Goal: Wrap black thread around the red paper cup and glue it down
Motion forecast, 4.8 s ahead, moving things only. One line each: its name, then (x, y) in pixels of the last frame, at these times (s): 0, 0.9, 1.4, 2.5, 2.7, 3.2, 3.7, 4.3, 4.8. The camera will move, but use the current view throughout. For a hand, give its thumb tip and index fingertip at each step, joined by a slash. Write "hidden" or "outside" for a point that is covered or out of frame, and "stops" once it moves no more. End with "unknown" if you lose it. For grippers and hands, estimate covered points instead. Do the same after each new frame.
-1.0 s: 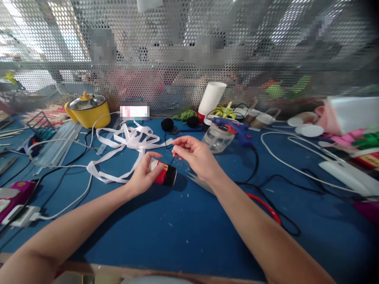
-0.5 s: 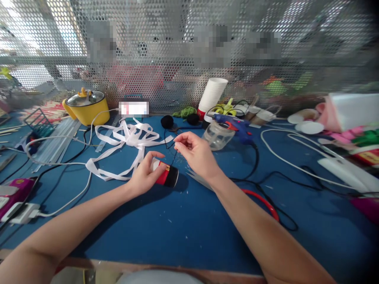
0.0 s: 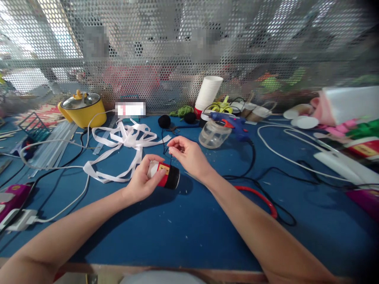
red paper cup wrapped in black thread: (165, 175) (163, 173) (152, 159) (158, 166) (164, 172) (167, 177) (166, 178) (165, 177) (165, 174)
black thread strand: (171, 156) (163, 152) (173, 135) (161, 144) (161, 148) (163, 151) (162, 150) (161, 148) (161, 147)
left hand: (164, 169)/(161, 162) (160, 164)/(157, 158) (148, 147)/(145, 144) (157, 153)/(160, 152) (163, 160)/(166, 158) (166, 167)/(172, 165) (167, 166)/(167, 170) (164, 166)/(166, 169) (162, 163)/(165, 167)
right hand: (170, 149)/(169, 147) (166, 158)/(165, 157) (181, 139)/(186, 141) (168, 168)/(176, 173) (177, 155)/(172, 156) (176, 156)/(165, 156) (185, 148)/(193, 150) (231, 125)/(230, 135) (221, 140)/(219, 134)

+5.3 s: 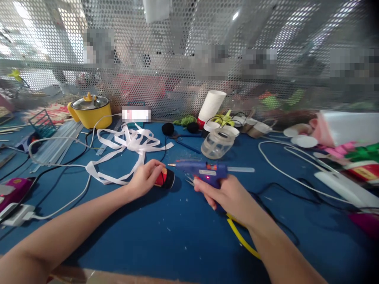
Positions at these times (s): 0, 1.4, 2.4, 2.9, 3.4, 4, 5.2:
blue hot glue gun: (204, 171) (193, 189) (197, 185) (197, 181) (194, 188) (197, 182) (198, 179)
right hand: (194, 179)/(205, 197) (190, 192)/(195, 198) (194, 189)/(192, 191) (195, 188)/(195, 196) (194, 192)/(192, 197) (195, 188)/(202, 201) (194, 185)/(198, 196)

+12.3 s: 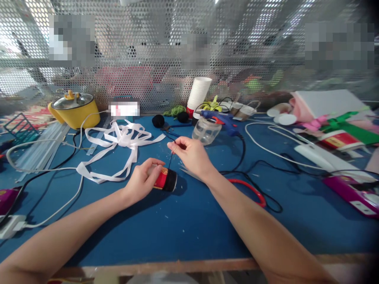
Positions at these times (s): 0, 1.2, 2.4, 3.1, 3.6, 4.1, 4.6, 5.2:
red paper cup wrapped in black thread: (163, 179) (165, 179) (155, 164) (160, 169) (158, 168) (158, 171) (158, 173) (158, 174)
black thread strand: (171, 159) (166, 157) (162, 145) (160, 148) (157, 145) stops
left hand: (161, 166)/(164, 166) (158, 173)/(164, 169) (151, 149)/(152, 149) (155, 160)/(161, 157) (154, 153)/(159, 151) (157, 155)/(159, 160) (160, 160)/(156, 161) (161, 162)/(156, 164)
right hand: (167, 143)/(174, 152) (160, 157)/(170, 163) (158, 175)/(160, 151) (162, 176)/(163, 159) (163, 179)/(161, 159) (164, 182)/(161, 162) (161, 186)/(160, 164) (214, 136)/(209, 131)

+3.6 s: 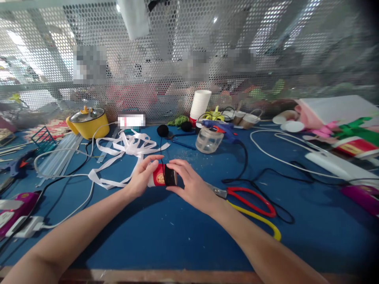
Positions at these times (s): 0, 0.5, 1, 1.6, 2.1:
left hand: (159, 160)/(163, 159) (161, 163)/(163, 168) (165, 168)/(161, 169) (166, 169)/(161, 172) (165, 171)/(161, 174)
right hand: (168, 186)/(165, 167) (168, 189)/(166, 169) (166, 193)/(165, 172) (214, 145)/(210, 140) (222, 130)/(222, 133)

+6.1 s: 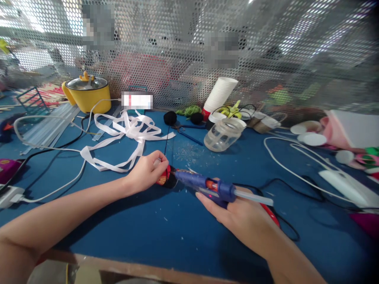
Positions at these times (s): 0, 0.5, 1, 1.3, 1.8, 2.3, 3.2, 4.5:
right hand: (205, 190)/(193, 185) (209, 195)/(198, 195) (207, 194)/(201, 197) (201, 186)/(204, 198) (204, 186)/(201, 194) (209, 191)/(195, 191) unknown

